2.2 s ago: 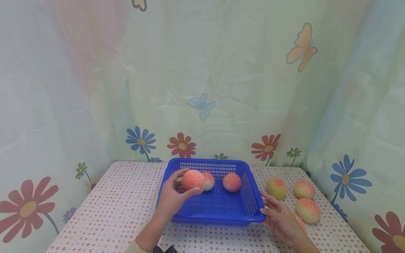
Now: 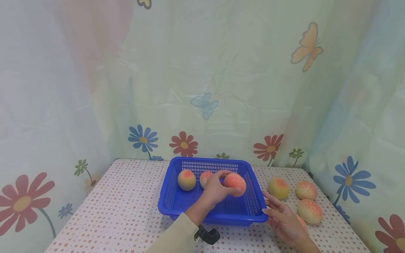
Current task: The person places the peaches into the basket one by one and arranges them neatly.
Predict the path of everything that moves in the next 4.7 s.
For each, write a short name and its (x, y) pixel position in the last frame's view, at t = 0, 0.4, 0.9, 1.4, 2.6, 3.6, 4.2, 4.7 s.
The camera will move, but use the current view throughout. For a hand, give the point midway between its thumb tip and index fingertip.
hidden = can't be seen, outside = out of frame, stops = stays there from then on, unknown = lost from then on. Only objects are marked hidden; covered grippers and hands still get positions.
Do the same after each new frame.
red-pink peach: (235, 185) (235, 187) (236, 191) (237, 195) stops
left hand: (244, 181) (244, 183) (244, 186) (245, 190) (244, 191) (243, 191) (240, 191) (228, 190)

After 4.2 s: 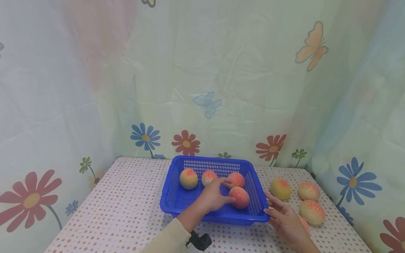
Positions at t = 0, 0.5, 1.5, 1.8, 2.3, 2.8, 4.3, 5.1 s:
left hand: (242, 191) (230, 189) (200, 183) (185, 182) (173, 183) (170, 186) (173, 187) (174, 188)
right hand: (273, 198) (274, 199) (274, 200) (274, 202) (278, 204) (286, 206) (307, 213) (308, 214)

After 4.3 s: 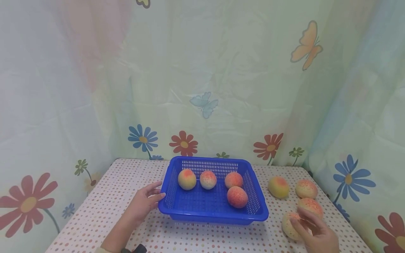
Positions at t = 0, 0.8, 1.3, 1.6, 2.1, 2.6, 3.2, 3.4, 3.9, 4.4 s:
pale red-speckled peach: (293, 226) (293, 226) (295, 226) (295, 226) (294, 226) (294, 225) (294, 224) (293, 224) (287, 216) (282, 204)
right hand: (305, 211) (306, 212) (305, 215) (306, 217) (304, 219) (303, 220) (302, 217) (302, 216) (297, 209) (292, 198)

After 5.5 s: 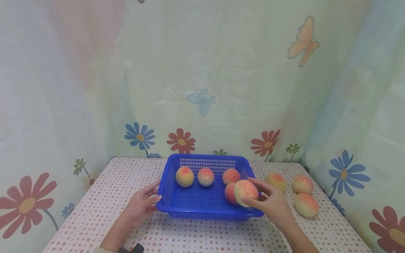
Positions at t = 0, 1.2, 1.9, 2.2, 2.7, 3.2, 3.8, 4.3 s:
pale red-speckled peach: (246, 193) (224, 187) (215, 186) (214, 187) (211, 189) (210, 190) (209, 193) (209, 193)
right hand: (253, 187) (230, 181) (220, 182) (218, 183) (216, 186) (215, 187) (214, 189) (214, 190)

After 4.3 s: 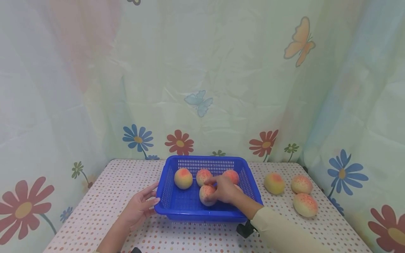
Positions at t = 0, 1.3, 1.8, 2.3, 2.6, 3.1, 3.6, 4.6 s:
right hand: (213, 192) (217, 186) (226, 182) (240, 180) (251, 180) (269, 181) (291, 189) (317, 191)

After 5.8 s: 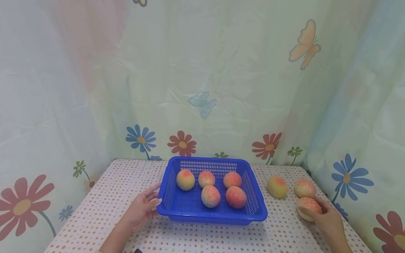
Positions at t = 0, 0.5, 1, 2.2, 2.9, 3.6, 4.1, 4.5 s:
pale red-speckled peach: (309, 209) (308, 209) (307, 209) (292, 201) (286, 200) (274, 195) (262, 195) (253, 193)

